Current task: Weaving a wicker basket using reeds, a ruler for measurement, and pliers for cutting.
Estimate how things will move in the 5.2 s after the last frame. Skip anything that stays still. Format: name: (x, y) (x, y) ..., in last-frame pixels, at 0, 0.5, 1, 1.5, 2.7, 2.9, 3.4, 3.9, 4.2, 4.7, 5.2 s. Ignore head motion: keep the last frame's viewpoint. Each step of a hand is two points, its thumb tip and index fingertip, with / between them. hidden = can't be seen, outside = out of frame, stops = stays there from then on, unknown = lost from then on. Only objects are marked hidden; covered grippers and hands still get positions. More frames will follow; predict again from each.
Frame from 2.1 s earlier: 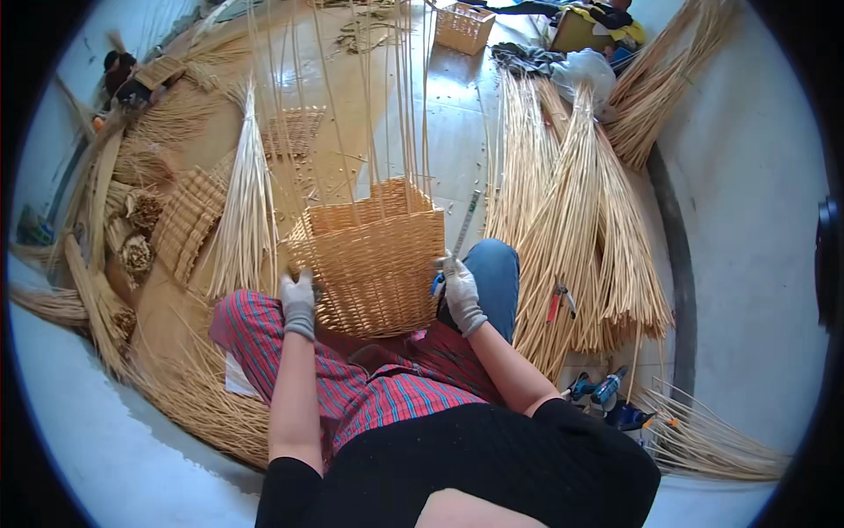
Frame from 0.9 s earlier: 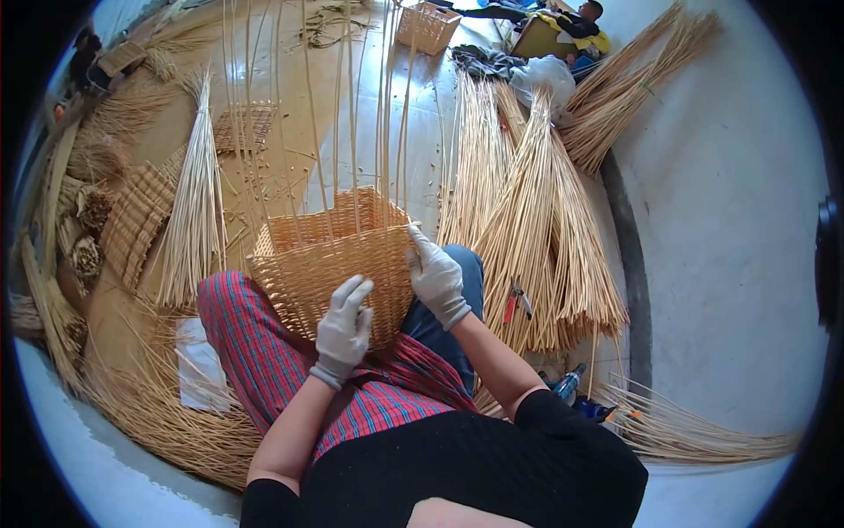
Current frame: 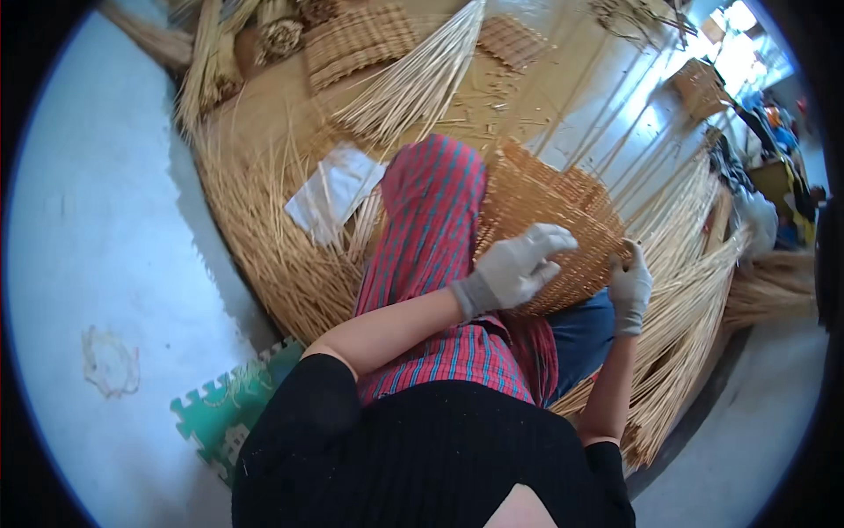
left hand: (556, 267)/(574, 243) (377, 308)/(373, 306) (359, 331)/(357, 329) (323, 348)/(311, 341) (328, 294)/(328, 279) (314, 328)/(313, 321) (306, 329)/(304, 324) (320, 320)/(319, 322) (316, 300)/(309, 294) (361, 300)/(355, 300) (384, 299)/(376, 299)
right hand: (615, 255)/(626, 242) (591, 276)/(613, 241) (533, 382)/(526, 361) (526, 381)/(527, 360) (515, 382)/(520, 360) (516, 381)/(520, 360) (513, 382)/(520, 359) (514, 381)/(520, 359) (515, 382)/(522, 359) (513, 379)/(519, 359) (523, 373)/(524, 363)

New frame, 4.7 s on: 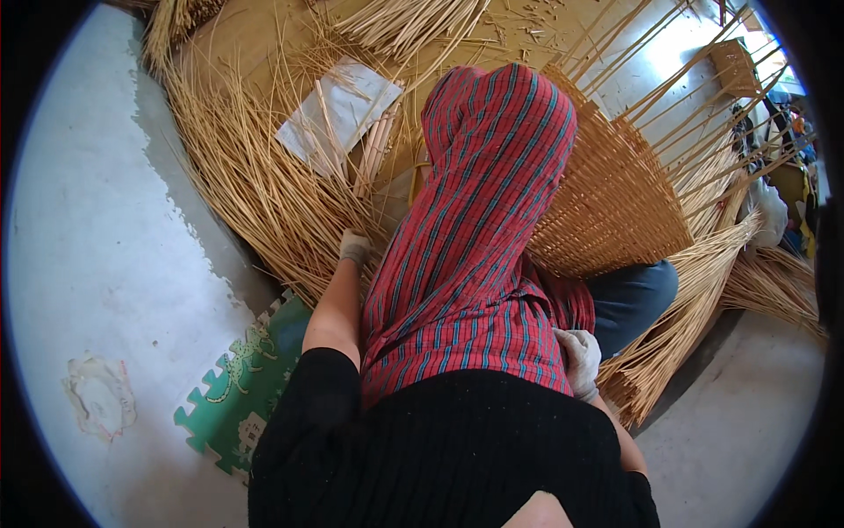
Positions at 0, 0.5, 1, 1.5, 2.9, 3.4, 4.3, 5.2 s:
partly woven wicker basket: (609, 198) (609, 198) (609, 198) (609, 198) (609, 198) (609, 198) (590, 191) (583, 182)
left hand: (370, 234)/(363, 233) (397, 234)/(387, 233) (380, 194)/(373, 188) (383, 179)/(370, 163) (375, 125)/(389, 124) (395, 69)/(395, 54) (519, 240)/(540, 216) (516, 235)/(531, 205)
right hand: (548, 352)/(556, 332) (559, 347)/(561, 337) (548, 355)/(551, 337) (547, 355)/(550, 334) (552, 351)/(553, 334) (540, 342)/(538, 331) (567, 352)/(573, 334) (592, 335)/(600, 334)

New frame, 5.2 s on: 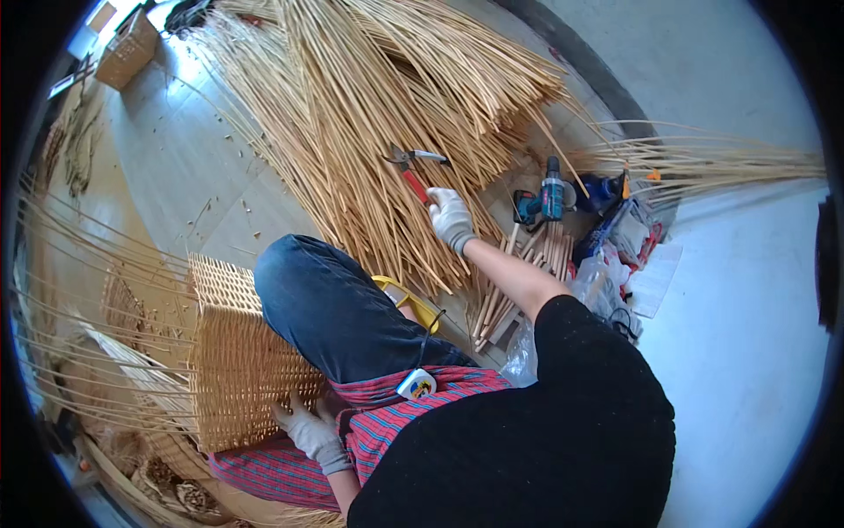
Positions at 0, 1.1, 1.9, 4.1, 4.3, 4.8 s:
left hand: (318, 402)/(291, 392) (318, 394)/(286, 391) (316, 396)/(283, 393) (332, 489)/(329, 489) (365, 472)/(365, 472) (372, 456)/(365, 458)
right hand: (432, 205)/(429, 191) (484, 138)/(490, 134) (496, 112)/(514, 113) (222, 323)/(194, 310) (287, 430)/(275, 438) (339, 406)/(334, 409)

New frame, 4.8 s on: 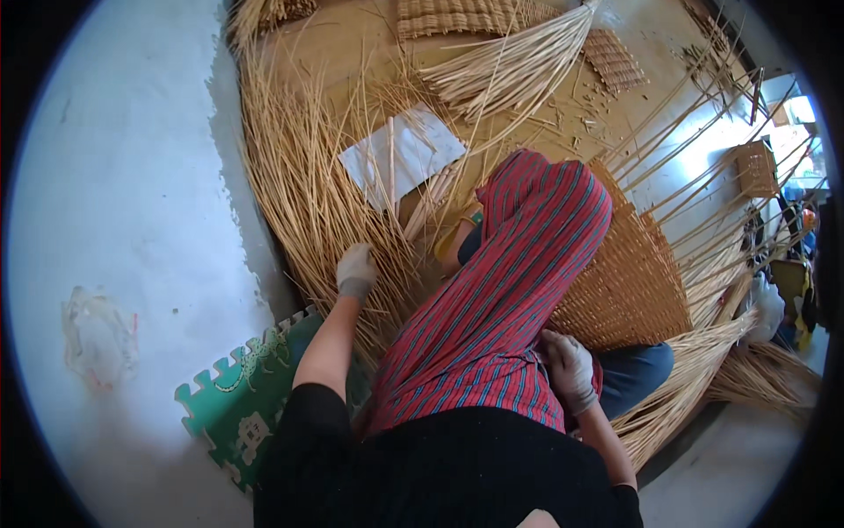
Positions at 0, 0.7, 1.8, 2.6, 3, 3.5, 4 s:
left hand: (372, 261)/(368, 248) (337, 264)/(335, 252) (391, 254)/(391, 260) (382, 234)/(381, 229) (392, 255)/(390, 256) (368, 259)/(364, 263) (427, 272)/(433, 273)
right hand: (553, 345)/(547, 335) (551, 346)/(546, 334) (553, 345)/(548, 335) (557, 342)/(552, 331) (559, 343)/(554, 332) (595, 341)/(595, 330) (638, 402)/(639, 397)

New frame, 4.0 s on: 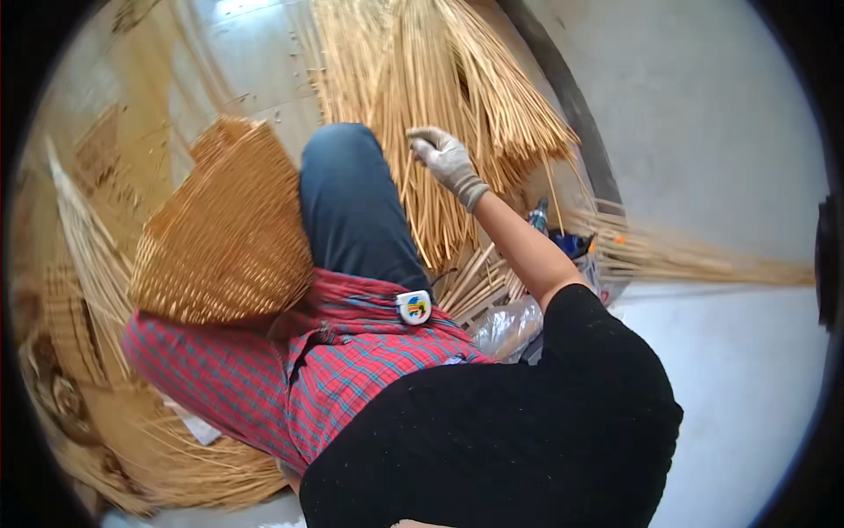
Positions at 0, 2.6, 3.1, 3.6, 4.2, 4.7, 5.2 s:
red-handled cutting pliers: hidden hidden (177, 339) (353, 225) (456, 173) stops
long single reed strand: hidden hidden (193, 418) (168, 330) (133, 334) (130, 314) (124, 316)
left hand: (277, 375)/(278, 369) (227, 449)/(222, 442) (189, 454)/(202, 453) (219, 293)/(219, 285) (122, 339)/(131, 326) (123, 334)/(125, 318) (128, 300)/(135, 291)
right hand: (419, 146)/(416, 140) (237, 421)/(234, 414) (228, 340)/(205, 313) (406, 123)/(429, 105) (255, 231)/(259, 230) (256, 208)/(261, 217) (213, 176)/(212, 150)

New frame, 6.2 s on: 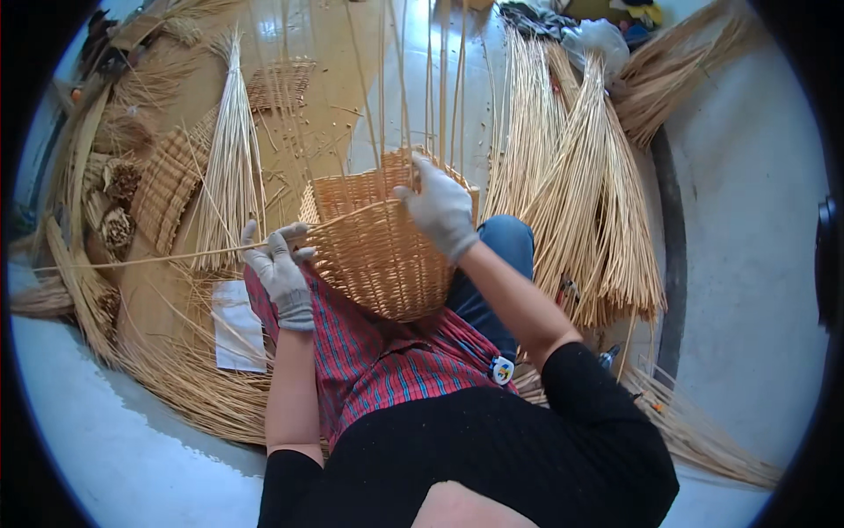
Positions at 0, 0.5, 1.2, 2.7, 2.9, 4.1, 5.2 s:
partly woven wicker basket: (385, 240) (398, 242) (398, 241) (359, 242) (373, 237) (375, 241) (372, 230)
long single reed strand: (231, 249) (341, 83) (204, 274) (296, 194) (275, 194) (357, 62) (253, 209)
left hand: (272, 231)/(254, 220) (320, 146)/(308, 100) (267, 238)/(261, 233) (379, 179)/(375, 179) (381, 184)/(378, 185) (365, 128)/(358, 92) (268, 195)/(274, 193)
right hand: (399, 191)/(414, 169) (339, 203)/(347, 213) (316, 223)/(313, 200) (432, 184)/(432, 181) (445, 183)/(442, 178) (387, 220)/(377, 181) (357, 285)/(352, 259)

